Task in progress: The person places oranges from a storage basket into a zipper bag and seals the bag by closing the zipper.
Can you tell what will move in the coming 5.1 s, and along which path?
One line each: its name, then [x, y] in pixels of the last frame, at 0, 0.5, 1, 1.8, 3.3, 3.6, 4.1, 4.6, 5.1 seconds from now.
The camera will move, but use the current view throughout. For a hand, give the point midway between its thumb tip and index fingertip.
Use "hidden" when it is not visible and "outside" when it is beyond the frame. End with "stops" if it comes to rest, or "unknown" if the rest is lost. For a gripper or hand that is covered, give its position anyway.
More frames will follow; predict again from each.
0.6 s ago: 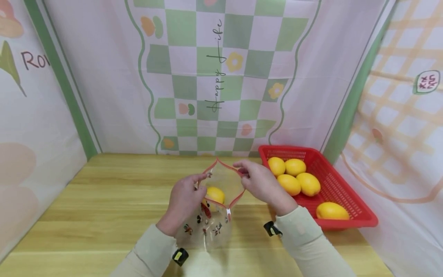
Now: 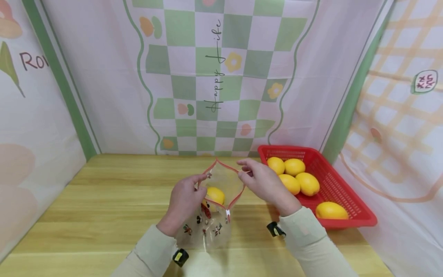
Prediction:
yellow-orange citrus fruit: [332, 212] [332, 212] [332, 212] [332, 212] [332, 212] [332, 212] [328, 211] [323, 209] [319, 208]
right hand: [247, 168] [253, 166] [267, 168] [288, 172] [318, 193] [320, 196] [323, 199] [322, 203] [319, 204]

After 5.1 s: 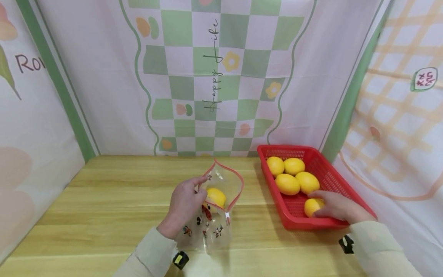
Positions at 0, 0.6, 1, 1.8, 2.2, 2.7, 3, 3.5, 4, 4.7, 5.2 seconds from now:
yellow-orange citrus fruit: [316, 208] [312, 207] [310, 206] [307, 206] [307, 204] [308, 196] [307, 191] [299, 186] [288, 181] [268, 175] [248, 170]
right hand: [319, 204] [315, 203] [313, 202] [310, 201] [310, 198] [311, 190] [307, 185] [299, 179] [289, 175] [269, 171] [250, 167]

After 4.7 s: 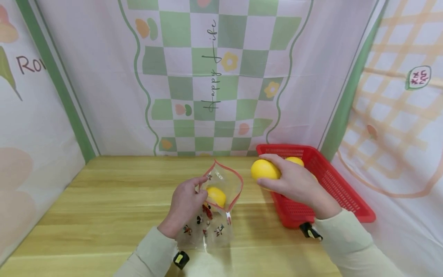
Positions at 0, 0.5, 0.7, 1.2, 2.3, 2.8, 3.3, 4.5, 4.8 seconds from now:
clear zipper bag with red seal: [217, 205] [216, 205] [216, 205] [216, 205] [216, 206] [216, 208] [215, 207] [219, 197] [220, 195]
yellow-orange citrus fruit: [266, 173] [246, 168] [241, 168] [234, 169] [221, 197] [213, 217] [213, 217] [218, 213] [218, 212]
left hand: [215, 185] [214, 185] [214, 185] [214, 185] [216, 185] [214, 185] [213, 184] [215, 174] [215, 172]
right hand: [268, 169] [248, 165] [243, 164] [237, 164] [238, 173] [242, 191] [244, 188] [244, 157] [244, 155]

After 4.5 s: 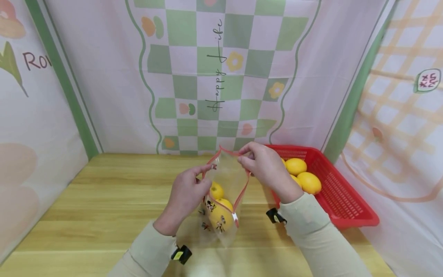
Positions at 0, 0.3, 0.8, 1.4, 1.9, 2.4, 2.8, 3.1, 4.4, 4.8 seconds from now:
right hand: [248, 157] [248, 156] [249, 158] [259, 153] [271, 151] [282, 153] [286, 157] [289, 158] [289, 174] [288, 176]

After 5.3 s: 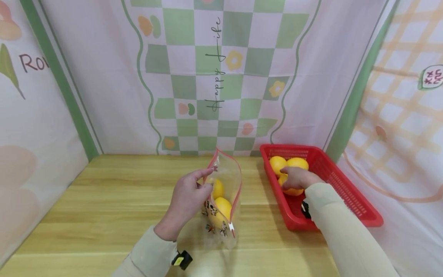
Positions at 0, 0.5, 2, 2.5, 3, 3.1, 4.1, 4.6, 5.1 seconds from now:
yellow-orange citrus fruit: [291, 185] hidden [291, 196] [290, 191] [289, 186] [288, 184] [289, 174] [287, 169] [284, 165]

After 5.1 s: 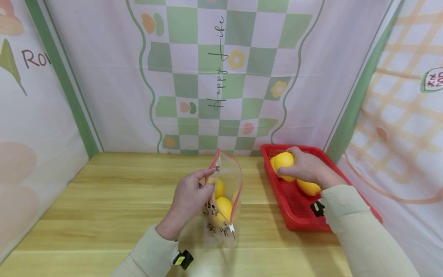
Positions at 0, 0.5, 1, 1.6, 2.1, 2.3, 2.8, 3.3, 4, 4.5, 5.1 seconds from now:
yellow-orange citrus fruit: [286, 165] [279, 162] [272, 157] [264, 155] [258, 152] [256, 152] [251, 149] [244, 148] [236, 153] [231, 159] [230, 164]
right hand: [290, 163] [285, 159] [277, 156] [269, 155] [264, 152] [261, 151] [256, 149] [249, 149] [240, 154] [237, 160] [237, 164]

